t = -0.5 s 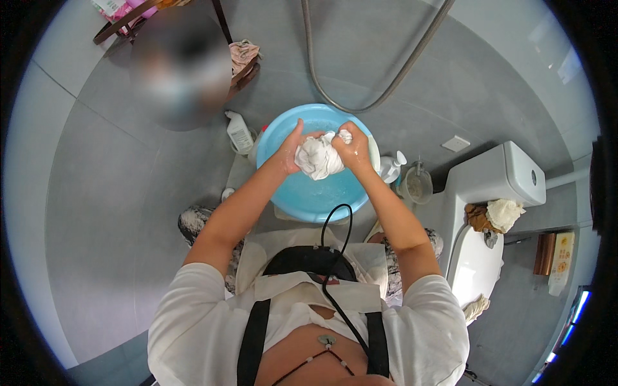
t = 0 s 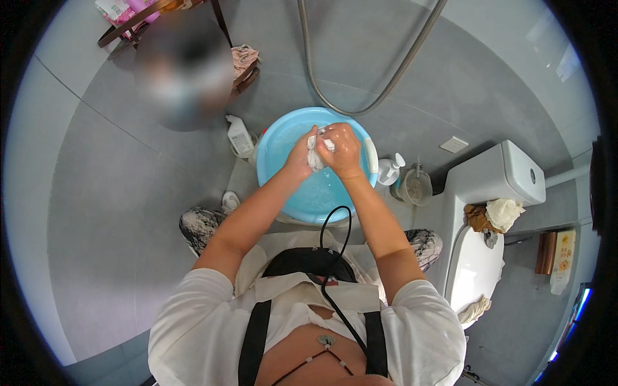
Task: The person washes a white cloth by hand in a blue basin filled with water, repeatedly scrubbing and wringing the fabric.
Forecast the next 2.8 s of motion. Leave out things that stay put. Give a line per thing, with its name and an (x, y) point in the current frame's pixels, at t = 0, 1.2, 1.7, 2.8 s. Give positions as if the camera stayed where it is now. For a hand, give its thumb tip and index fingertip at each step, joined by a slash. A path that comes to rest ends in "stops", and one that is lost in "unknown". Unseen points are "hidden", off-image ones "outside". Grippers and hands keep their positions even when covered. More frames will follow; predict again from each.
white cloth: (318, 152) (327, 142) (329, 143) (332, 157)
left hand: (314, 126)/(325, 132) (320, 132)/(315, 135) (333, 155)/(320, 137) (333, 162)/(330, 155)
right hand: (322, 138)/(329, 136) (340, 128)/(343, 128) (346, 130)/(344, 127) (328, 140)/(326, 144)

